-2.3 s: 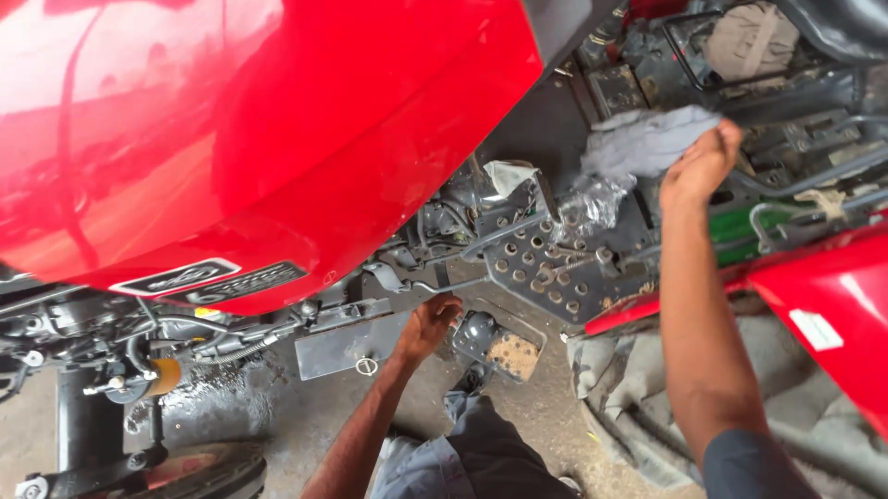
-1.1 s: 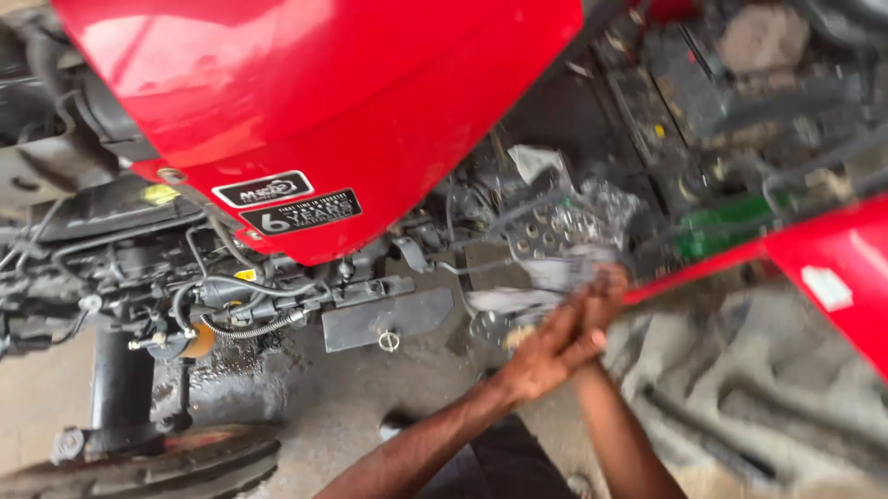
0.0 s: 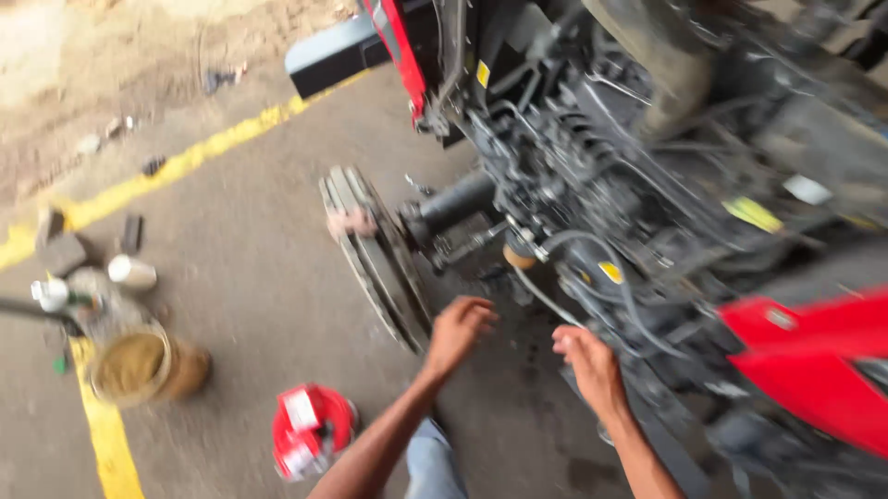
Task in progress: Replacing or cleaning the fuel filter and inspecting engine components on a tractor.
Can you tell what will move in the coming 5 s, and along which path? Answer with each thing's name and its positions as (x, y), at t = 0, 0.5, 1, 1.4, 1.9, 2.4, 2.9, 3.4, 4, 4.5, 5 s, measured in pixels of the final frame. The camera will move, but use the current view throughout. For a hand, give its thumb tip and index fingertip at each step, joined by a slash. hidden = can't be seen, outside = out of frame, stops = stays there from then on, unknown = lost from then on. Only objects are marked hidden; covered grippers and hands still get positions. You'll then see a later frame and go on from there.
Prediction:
pink rag: (350, 222) (379, 222) (504, 301) (517, 347) (451, 327) (432, 207) (412, 152) (483, 66) (500, 81) (445, 110) (529, 61)
left hand: (482, 306)/(491, 299) (372, 246)/(373, 235) (475, 285)/(489, 277) (458, 317)/(457, 321) (390, 255)/(394, 276) (397, 176)/(420, 182) (431, 135)/(437, 148) (499, 121)/(515, 100) (515, 101)/(537, 95) (477, 120)/(486, 127) (441, 120)/(451, 127)
right hand: (570, 332)/(560, 328) (483, 296)/(476, 299) unknown

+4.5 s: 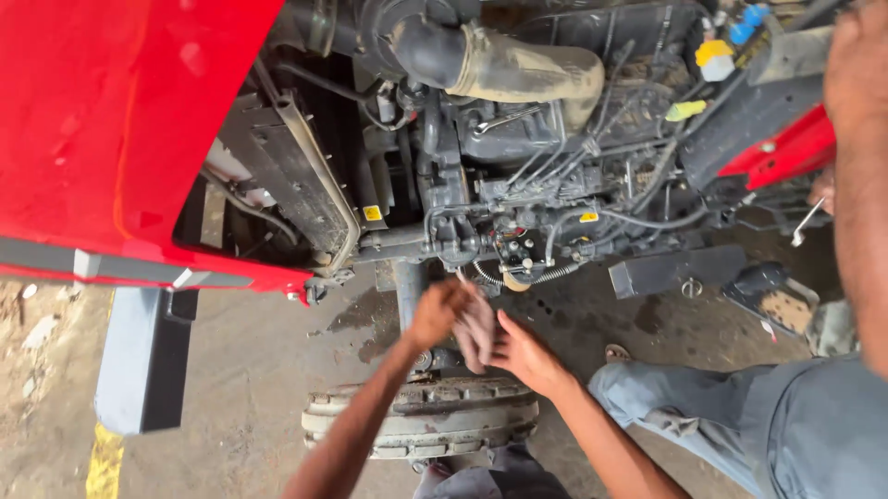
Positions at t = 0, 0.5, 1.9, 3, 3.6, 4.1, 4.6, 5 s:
pink rag: (475, 327) (475, 225) (470, 297) (484, 309) (427, 336) (451, 269) (456, 273) (531, 268)
left hand: (472, 297)/(475, 291) (468, 335)/(472, 327) (456, 339)/(467, 335) (445, 350)/(456, 346) (433, 354)/(443, 352) (439, 346)/(449, 342) (442, 349)/(452, 345) (446, 345)/(456, 342)
right hand: (502, 319)/(489, 316) (479, 243)/(466, 228) (481, 277)/(475, 272) (480, 288)/(469, 264) (441, 298)/(441, 287) (478, 289)/(463, 247) (470, 294)/(470, 252) (539, 270)/(539, 255)

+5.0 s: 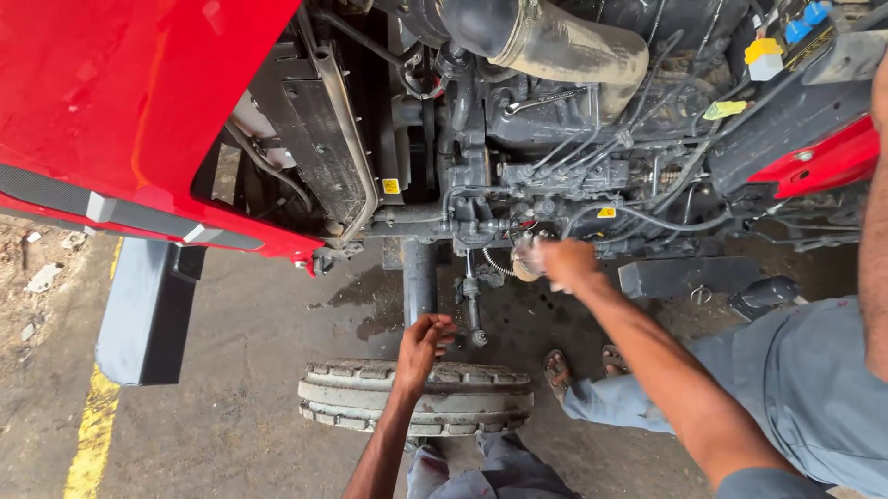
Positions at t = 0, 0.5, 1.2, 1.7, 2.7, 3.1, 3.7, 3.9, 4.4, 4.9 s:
pink rag: (529, 256) (440, 304) (428, 346) (431, 347) (455, 321) (443, 317) (416, 328) (479, 361) outside outside
long metal bolt: hidden hidden hidden hidden (461, 238) (455, 258) (474, 295) (497, 354) outside outside
left hand: (438, 323)/(448, 321) (434, 300)/(445, 296) (412, 313)/(423, 314) (418, 313)/(430, 317) (447, 276)/(444, 272) (437, 272)/(443, 278) (386, 296)/(403, 286) (483, 345)/(487, 325) (564, 487)/outside outside
right hand: (536, 258)/(537, 243) (459, 297)/(458, 293) (479, 230)/(474, 225) (476, 218)/(480, 213) (479, 216)/(472, 215) (478, 239)/(471, 235) (505, 289)/(506, 282) (499, 335)/(500, 331) outside outside

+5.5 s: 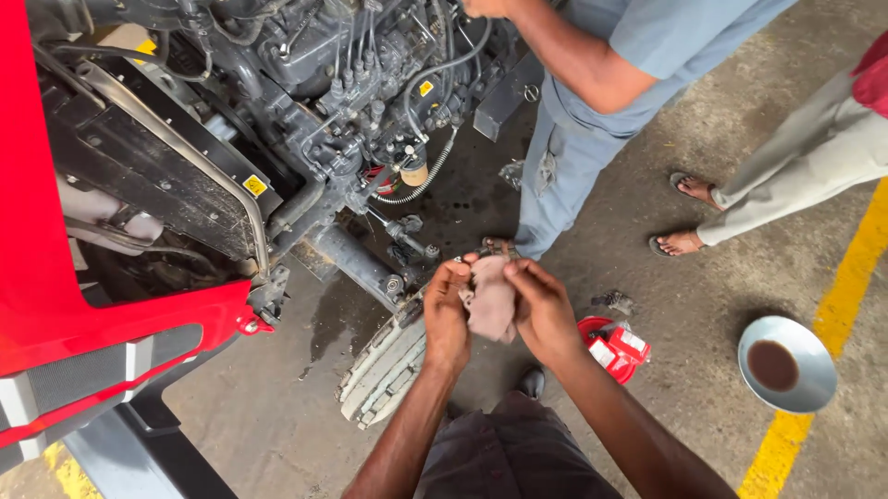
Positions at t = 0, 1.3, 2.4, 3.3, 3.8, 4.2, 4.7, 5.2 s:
pink rag: (491, 298) (488, 292) (500, 275) (515, 285) (510, 292) (486, 281) (516, 322) (600, 349)
long metal bolt: (461, 261) (474, 248) (469, 232) (476, 237) (466, 245) (548, 272) (627, 299) (688, 319)
left hand: (462, 266)/(474, 268) (475, 259)/(476, 236) (478, 241)/(481, 240) (475, 249)/(492, 252) (468, 254)/(477, 252) (467, 239)/(480, 241) (528, 289)/(519, 283) (602, 316)/(614, 305)
right hand: (505, 276)/(496, 276) (497, 265)/(482, 253) (501, 262)/(483, 247) (491, 278)/(482, 267) (475, 275)/(471, 263) (490, 279)/(488, 252) (544, 277)/(539, 271) (728, 321)/(724, 312)

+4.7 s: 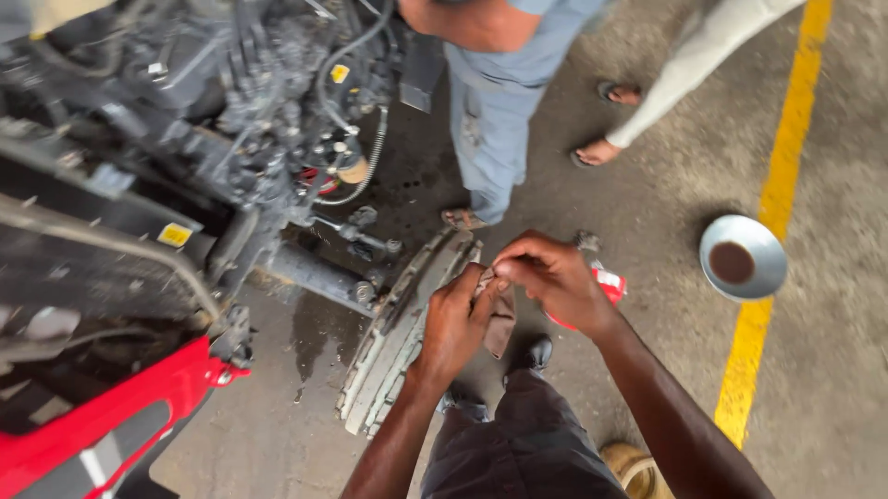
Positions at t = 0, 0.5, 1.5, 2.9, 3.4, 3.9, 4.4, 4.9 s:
pink rag: (498, 319) (582, 302) (582, 296) (544, 275) (612, 237) (572, 249) (459, 289) (467, 183)
long metal bolt: (595, 250) (653, 244) (565, 269) (578, 261) (593, 201) (537, 203) (429, 254) (410, 158)
left hand: (498, 281)/(487, 277) (573, 269)/(581, 253) (571, 272)/(575, 277) (570, 262)/(568, 259) (604, 204)/(605, 209) (556, 204)/(560, 208) (446, 243)/(435, 223) (418, 158)/(411, 158)
right hand: (511, 264)/(504, 259) (689, 234)/(682, 226) (593, 264)/(592, 263) (606, 233)/(605, 234) (618, 205)/(611, 209) (576, 205)/(567, 202) (477, 212)/(467, 209) (425, 126)/(415, 128)

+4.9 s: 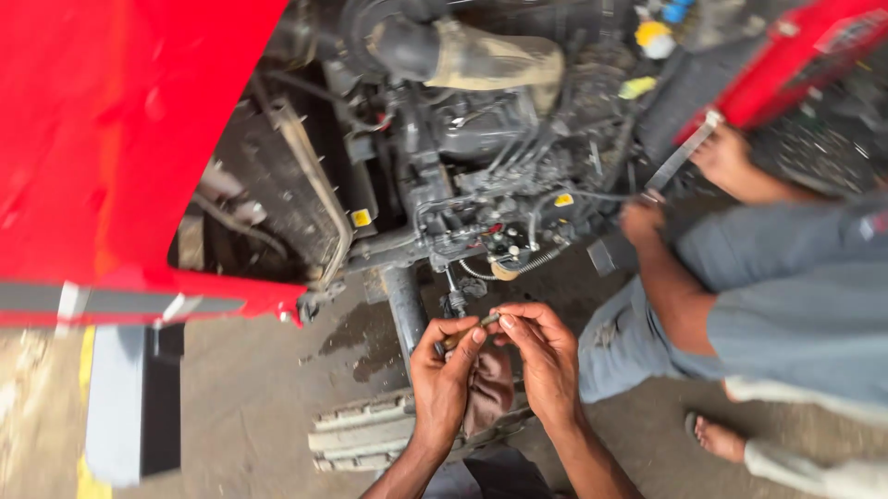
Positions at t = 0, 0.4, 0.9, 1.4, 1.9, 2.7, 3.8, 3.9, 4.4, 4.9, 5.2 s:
pink rag: (488, 390) (484, 370) (463, 361) (463, 371) (428, 402) (414, 404) (510, 485) outside outside outside outside
long metal bolt: (475, 327) (449, 318) (461, 296) (481, 282) (452, 241) (450, 214) hidden hidden hidden hidden hidden
left hand: (477, 335)/(475, 327) (455, 315)/(456, 308) (425, 298)/(457, 298) (442, 303)/(474, 310) (417, 343)/(436, 343) (398, 349)/(417, 347) (520, 462)/(527, 461) (536, 486)/(542, 491) outside outside outside
right hand: (507, 320)/(502, 312) (484, 302)/(478, 294) (469, 302)/(462, 291) (475, 296)/(461, 291) (459, 240)/(457, 234) (455, 219)/(453, 211) outside outside outside outside outside

